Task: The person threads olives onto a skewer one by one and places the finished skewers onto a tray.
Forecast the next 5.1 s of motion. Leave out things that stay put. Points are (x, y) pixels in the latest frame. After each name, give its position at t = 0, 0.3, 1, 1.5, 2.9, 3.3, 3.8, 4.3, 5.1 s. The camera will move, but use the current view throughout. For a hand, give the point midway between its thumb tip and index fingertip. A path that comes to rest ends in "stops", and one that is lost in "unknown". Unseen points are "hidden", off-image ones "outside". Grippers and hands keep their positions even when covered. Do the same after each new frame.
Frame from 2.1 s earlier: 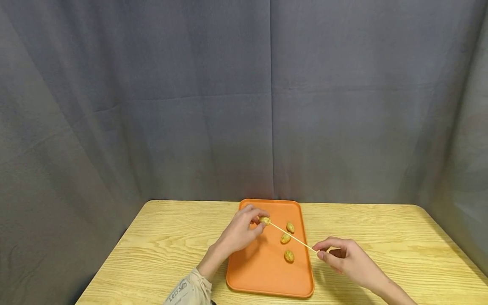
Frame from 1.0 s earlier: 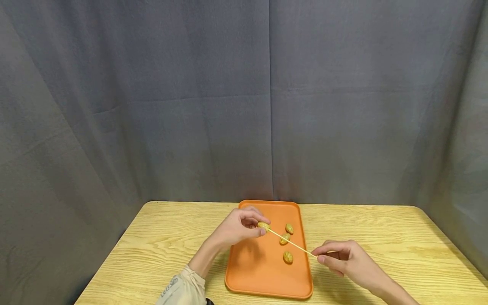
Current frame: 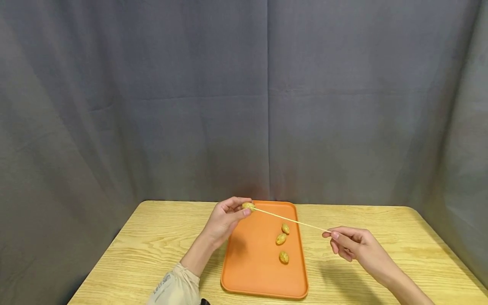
thin wooden skewer: (294, 221) (295, 223) (293, 225) (291, 224) (283, 227) (280, 228) (277, 231) (274, 228) (296, 208)
green olive: (248, 206) (249, 209) (252, 213) (254, 214) (265, 221) (269, 223) (272, 227) (276, 227) (296, 208)
left hand: (251, 204) (253, 208) (256, 211) (258, 212) (268, 219) (272, 220) (276, 225) (281, 224) (284, 237)
right hand: (324, 231) (326, 231) (327, 232) (327, 233) (319, 237) (318, 238) (312, 241) (309, 241) (325, 226)

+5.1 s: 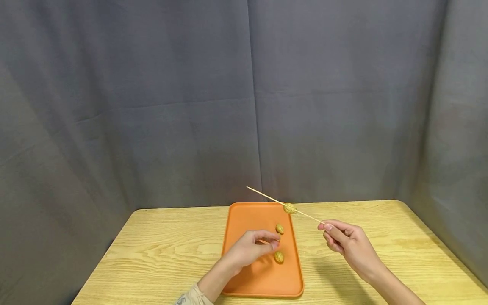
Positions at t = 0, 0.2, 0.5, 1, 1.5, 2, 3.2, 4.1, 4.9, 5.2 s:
thin wooden skewer: (289, 208) (289, 209) (289, 211) (287, 212) (289, 212) (298, 210) (299, 217) (298, 217) stops
green olive: (289, 208) (289, 210) (289, 212) (287, 213) (289, 212) (298, 212) (303, 220) (300, 220) stops
green olive: (279, 257) (279, 257) (279, 257) (280, 258) (274, 248) (260, 226) (245, 210) stops
left hand: (278, 237) (278, 241) (277, 247) (278, 253) (273, 243) (262, 222) (249, 207) stops
right hand: (317, 223) (317, 225) (316, 225) (315, 226) (316, 225) (325, 221) (333, 222) (332, 222) stops

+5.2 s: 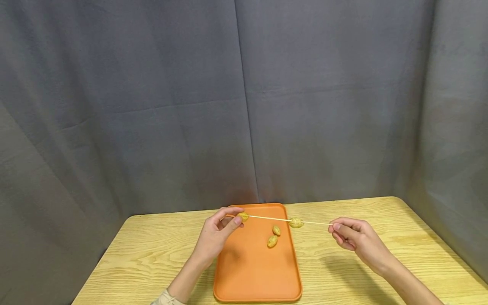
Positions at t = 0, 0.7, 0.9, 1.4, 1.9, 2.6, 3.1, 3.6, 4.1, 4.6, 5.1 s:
thin wooden skewer: (292, 221) (291, 222) (290, 224) (281, 225) (280, 225) (279, 230) (273, 232) (266, 234) (265, 237) (271, 229) (289, 211)
green olive: (296, 223) (295, 224) (295, 225) (285, 226) (286, 227) (285, 231) (276, 234) (271, 236) (270, 239) (274, 232) (291, 213)
green olive: (242, 217) (242, 218) (243, 220) (242, 221) (242, 219) (247, 227) (248, 229) (252, 232) (256, 235) (261, 228) (279, 208)
left hand: (244, 212) (244, 213) (244, 213) (244, 214) (245, 213) (251, 223) (252, 224) (256, 227) (259, 230) (260, 225) (262, 229)
right hand: (327, 224) (326, 226) (324, 226) (316, 230) (315, 231) (315, 234) (309, 239) (304, 241) (303, 243) (307, 236) (321, 224)

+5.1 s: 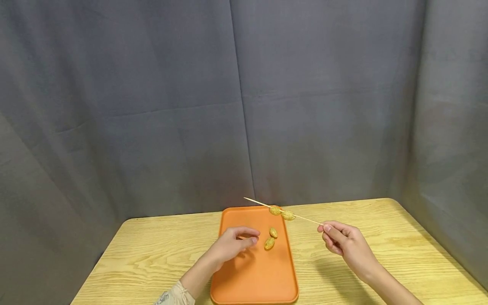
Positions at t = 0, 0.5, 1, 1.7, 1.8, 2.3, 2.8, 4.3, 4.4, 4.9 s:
thin wooden skewer: (285, 213) (298, 210) (297, 213) (296, 212) (296, 212) (294, 213) (292, 219) (285, 228) stops
green olive: (287, 215) (299, 213) (298, 215) (298, 214) (298, 214) (296, 215) (294, 222) (289, 231) stops
green olive: (275, 210) (287, 207) (287, 209) (287, 209) (286, 209) (284, 210) (281, 218) (276, 228) stops
green olive: (269, 244) (269, 244) (270, 244) (266, 237) (264, 236) (246, 223) (240, 221) (237, 222) stops
left hand: (259, 231) (267, 235) (269, 238) (265, 233) (264, 232) (251, 218) (244, 216) stops

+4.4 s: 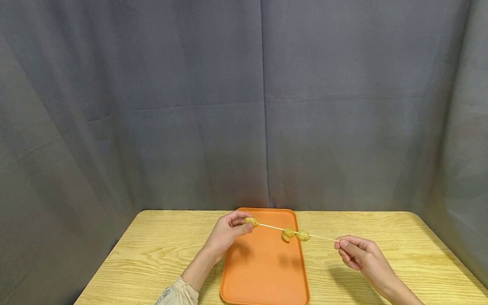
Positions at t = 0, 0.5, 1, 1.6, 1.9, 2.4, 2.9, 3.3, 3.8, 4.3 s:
thin wooden skewer: (299, 233) (297, 234) (292, 238) (294, 235) (293, 236) (290, 240) (289, 240) (296, 232) (308, 224) (318, 220)
green olive: (303, 236) (300, 237) (296, 240) (297, 237) (297, 238) (294, 244) (293, 244) (300, 235) (311, 227) (321, 223)
green olive: (289, 232) (287, 233) (282, 238) (283, 235) (284, 235) (279, 241) (279, 241) (285, 232) (298, 223) (309, 218)
green olive: (252, 222) (251, 223) (255, 229) (260, 227) (261, 228) (262, 235) (264, 235) (272, 226) (286, 216) (297, 211)
left hand: (254, 217) (256, 219) (259, 227) (263, 224) (261, 224) (263, 231) (265, 232) (263, 225) (261, 223) (278, 226)
right hand: (333, 240) (331, 240) (327, 244) (328, 242) (327, 242) (325, 246) (325, 246) (332, 241) (341, 236) (350, 232)

